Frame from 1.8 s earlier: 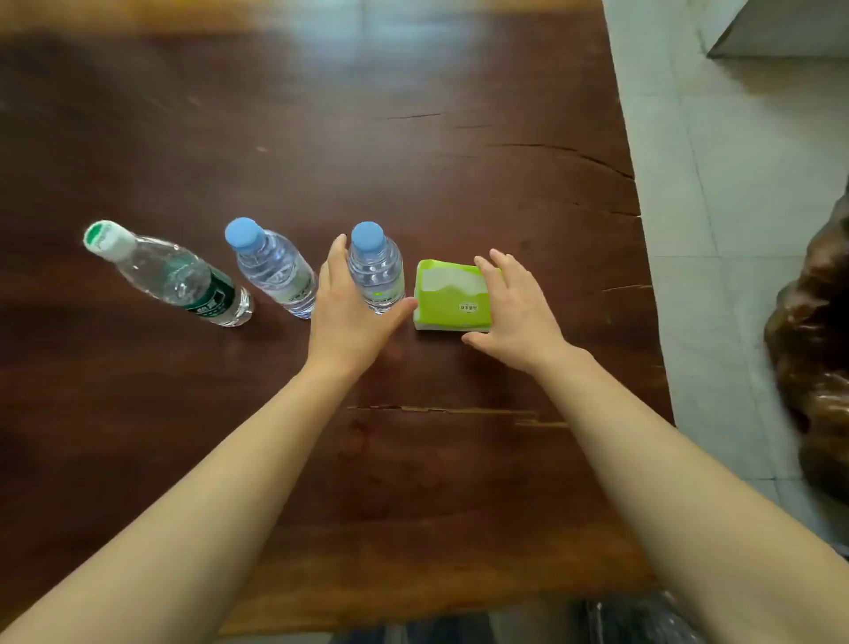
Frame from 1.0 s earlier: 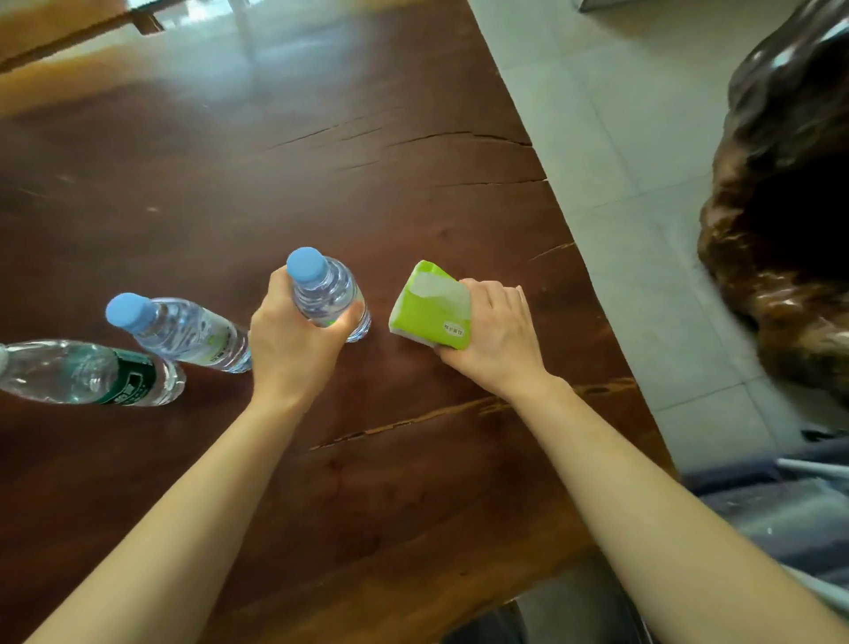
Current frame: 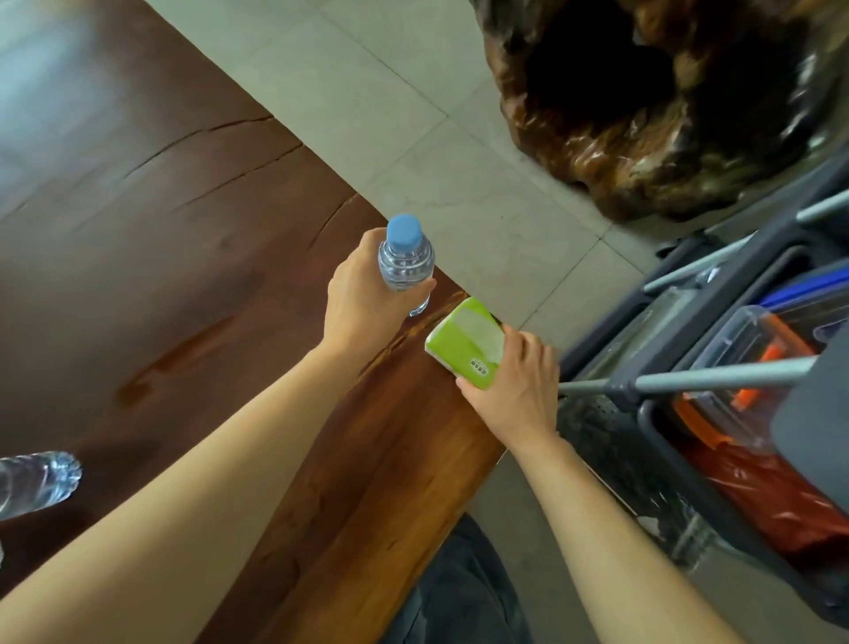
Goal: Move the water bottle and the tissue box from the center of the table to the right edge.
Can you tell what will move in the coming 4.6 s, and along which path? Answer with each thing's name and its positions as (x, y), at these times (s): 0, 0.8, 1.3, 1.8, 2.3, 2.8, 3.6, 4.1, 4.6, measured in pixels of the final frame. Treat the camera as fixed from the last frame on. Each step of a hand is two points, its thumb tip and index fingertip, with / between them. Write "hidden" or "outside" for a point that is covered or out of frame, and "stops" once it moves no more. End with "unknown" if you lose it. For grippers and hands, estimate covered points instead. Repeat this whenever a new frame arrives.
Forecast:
blue-capped water bottle: (29, 483) (29, 483) (29, 483) (29, 483) outside (179, 332) (342, 217) (342, 218) (336, 230)
green-labeled water bottle: outside outside outside outside outside outside (260, 180) (262, 188) (262, 188)
green tissue pack: (468, 343) (456, 355) (481, 358) stops
left hand: (432, 277)/(397, 243) (304, 366)/(270, 334) outside outside outside (13, 398)/outside (281, 199)/(248, 161) (281, 217)/(219, 154) (37, 425)/(14, 395)
right hand: (456, 377)/(503, 333) (410, 378)/(425, 330) (59, 567)/(49, 567) outside outside (107, 378)/(143, 312) (300, 222)/(349, 200) (289, 231)/(372, 202) (189, 372)/(228, 310)

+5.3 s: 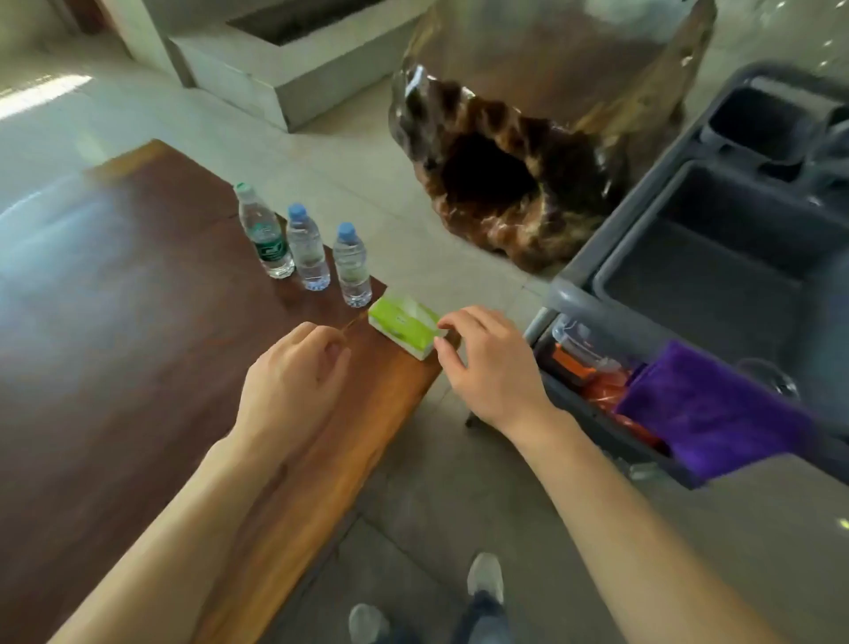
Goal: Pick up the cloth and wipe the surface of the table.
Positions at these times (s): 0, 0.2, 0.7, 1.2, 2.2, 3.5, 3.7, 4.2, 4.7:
purple cloth: (712, 409) (712, 409) (712, 409) (719, 386) (370, 485) (301, 446) (254, 498) (238, 518) (298, 419)
left hand: (343, 354)/(343, 349) (503, 350)/(497, 332) (715, 413)/(720, 359) (724, 344)/(708, 336) (312, 494)/(291, 502) outside outside outside outside
right hand: (442, 340)/(445, 331) (593, 362)/(600, 343) (782, 444)/(798, 408) (811, 375)/(802, 368) (368, 413)/(363, 420) (260, 473)/(266, 427) (205, 547)/(204, 492) (212, 552)/(194, 524) (264, 430)/(266, 401)

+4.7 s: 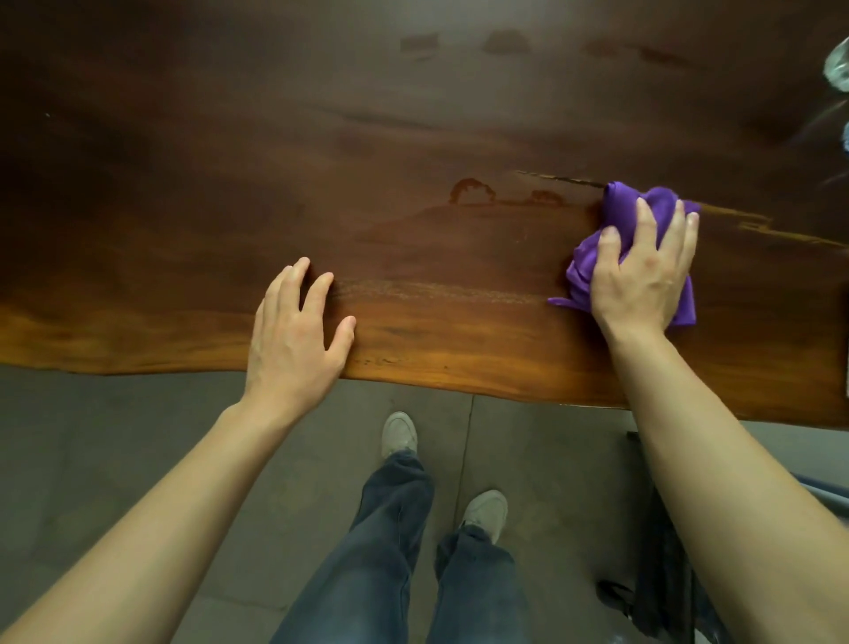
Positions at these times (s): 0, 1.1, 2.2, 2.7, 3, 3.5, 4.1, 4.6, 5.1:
purple cloth: (633, 259) (615, 257) (572, 336) (675, 276) (577, 208) (378, 249) (553, 177) (565, 319) (378, 325)
left hand: (348, 318)/(321, 277) (346, 322)/(320, 277) (331, 326)/(314, 279) (333, 329)/(316, 280) (333, 328)/(314, 277) (332, 329)/(301, 273) (333, 326)/(301, 274) (334, 327)/(302, 275) (329, 298)/(339, 288)
right hand: (615, 227)/(648, 201) (607, 248)/(636, 218) (551, 326)/(571, 293) (667, 249)/(698, 230) (553, 183)/(571, 159) (352, 253)/(350, 222) (546, 168)/(563, 140) (555, 311)/(576, 285) (377, 314)/(378, 278)

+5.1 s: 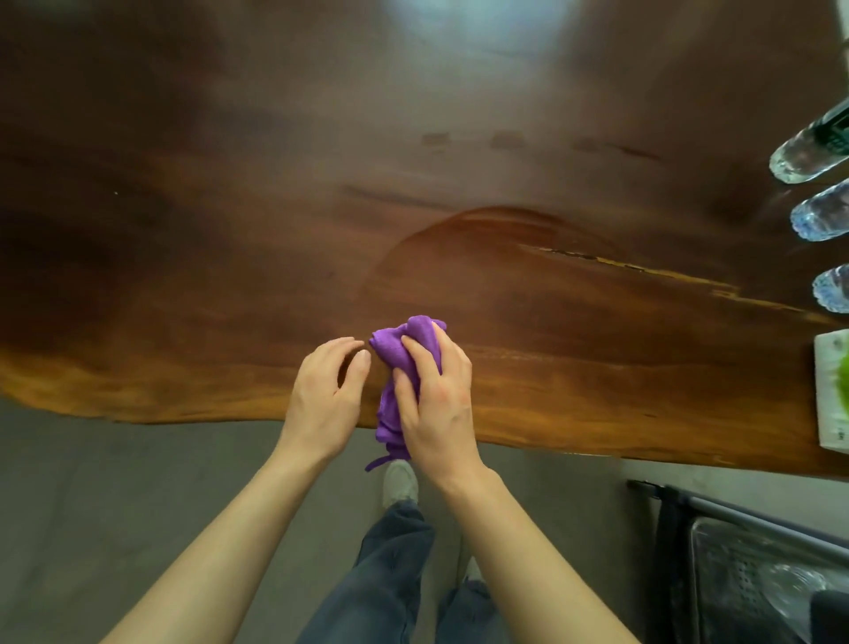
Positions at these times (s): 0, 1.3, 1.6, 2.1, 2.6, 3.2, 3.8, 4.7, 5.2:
purple cloth: (405, 378) (650, 216) (673, 182) (641, 181) (431, 159) (678, 184) (516, 155) (642, 179) (641, 195)
left hand: (362, 354)/(368, 344) (625, 186)/(614, 164) (648, 158)/(643, 129) (417, 187)/(402, 158) (399, 219)/(381, 189) (401, 215)/(382, 186) (400, 219)/(379, 185) (400, 218)/(370, 185) (475, 195)/(465, 174)
right hand: (404, 369)/(405, 337) (717, 191)/(729, 170) (729, 163)/(746, 147) (604, 161)/(628, 142) (395, 164)/(404, 139) (645, 170)/(668, 154) (484, 147)/(498, 124) (616, 171)/(630, 150) (690, 158)/(725, 161)

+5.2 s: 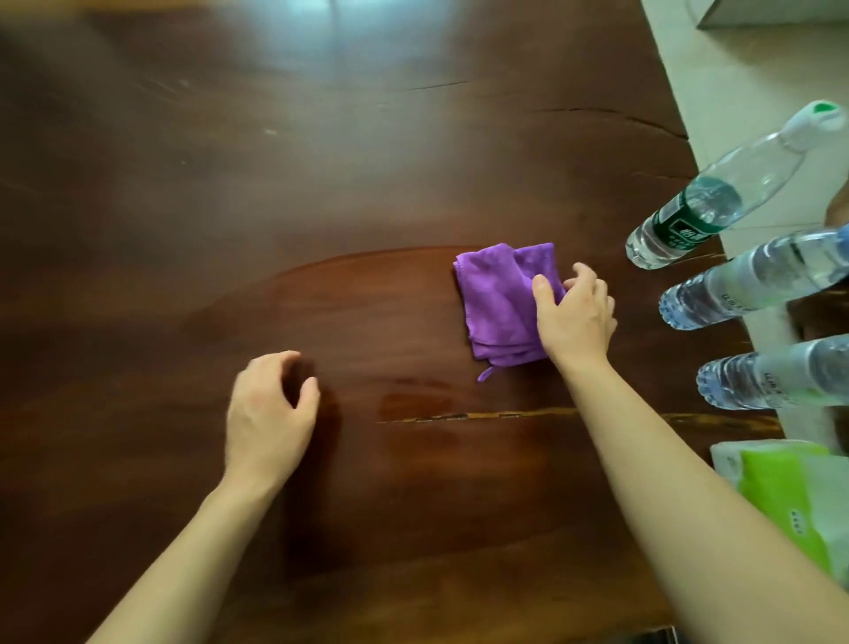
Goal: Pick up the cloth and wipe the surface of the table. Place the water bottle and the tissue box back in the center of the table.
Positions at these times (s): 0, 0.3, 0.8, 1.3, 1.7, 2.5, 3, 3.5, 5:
blue-capped water bottle: (783, 377) (783, 377) (783, 377) (783, 377) (783, 377) (783, 377) (755, 369) (512, 369) (439, 238)
green tissue pack: (785, 498) (785, 498) (785, 498) (785, 498) (785, 498) (756, 478) (763, 475) (643, 454) (524, 260)
purple cloth: (511, 304) (498, 314) (449, 449) (406, 532) (415, 545) stops
left hand: (312, 385)/(297, 360) (467, 300)/(434, 294) (428, 435)/(440, 438) (363, 595)/(337, 564) (456, 546)/(450, 513) (826, 443)/(782, 350) (800, 425)/(763, 373) (552, 427)/(507, 383) (456, 282)/(394, 227)
right hand: (541, 279)/(580, 266) (531, 291)/(535, 310) (490, 435)/(464, 421) (445, 541)/(467, 527) (658, 560)/(653, 557) (740, 525)/outside (758, 512)/outside (637, 511)/(702, 427) (533, 299)/(544, 198)

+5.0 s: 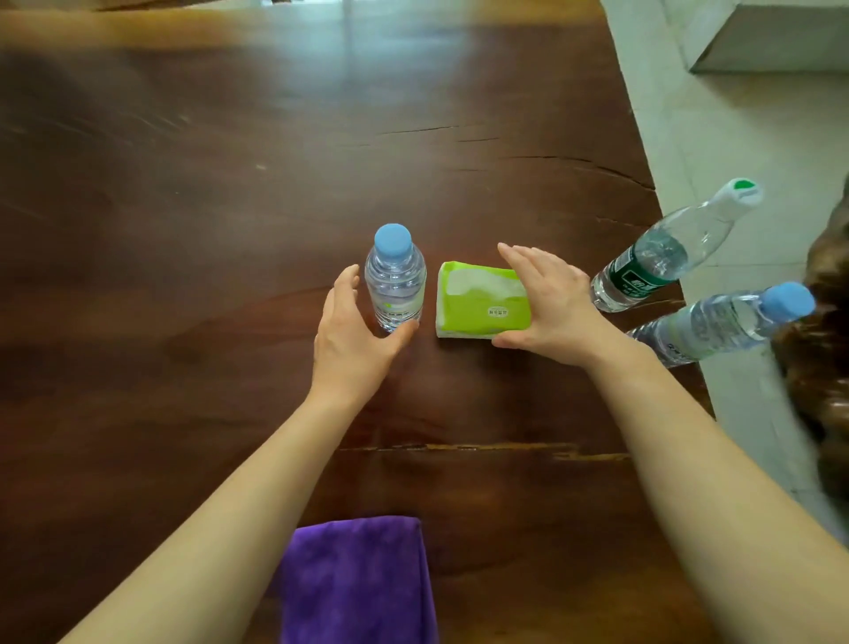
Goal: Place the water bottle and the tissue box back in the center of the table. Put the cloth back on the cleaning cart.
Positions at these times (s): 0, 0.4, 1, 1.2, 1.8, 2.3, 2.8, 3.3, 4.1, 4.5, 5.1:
blue-capped water bottle: (712, 327) (712, 327) (712, 327) (709, 331) (716, 345) (671, 427) (445, 461) (307, 317) (294, 264) stops
green-labeled water bottle: (667, 252) (667, 252) (667, 252) (670, 248) (648, 268) (588, 380) (257, 446) (170, 325) (192, 280) stops
left hand: (416, 322)/(361, 268) (442, 391)/(421, 352) (663, 306)/(637, 226) (696, 287)/(667, 212) (687, 297)/(658, 238) (639, 430)/(587, 357) (281, 501)/(217, 415) (185, 339)/(124, 302) (210, 288)/(152, 252) (195, 373)/(131, 337) (263, 590)/(247, 554)
right hand: (492, 339)/(505, 246) (641, 383)/(637, 382) (705, 358)/(792, 324) (695, 341)/(764, 305) (696, 349)/(757, 324) (642, 449)/(719, 403) (404, 510)/(470, 436) (264, 340)/(314, 277) (262, 287)/(299, 233) (281, 342)/(329, 289) (386, 567)/(411, 529)

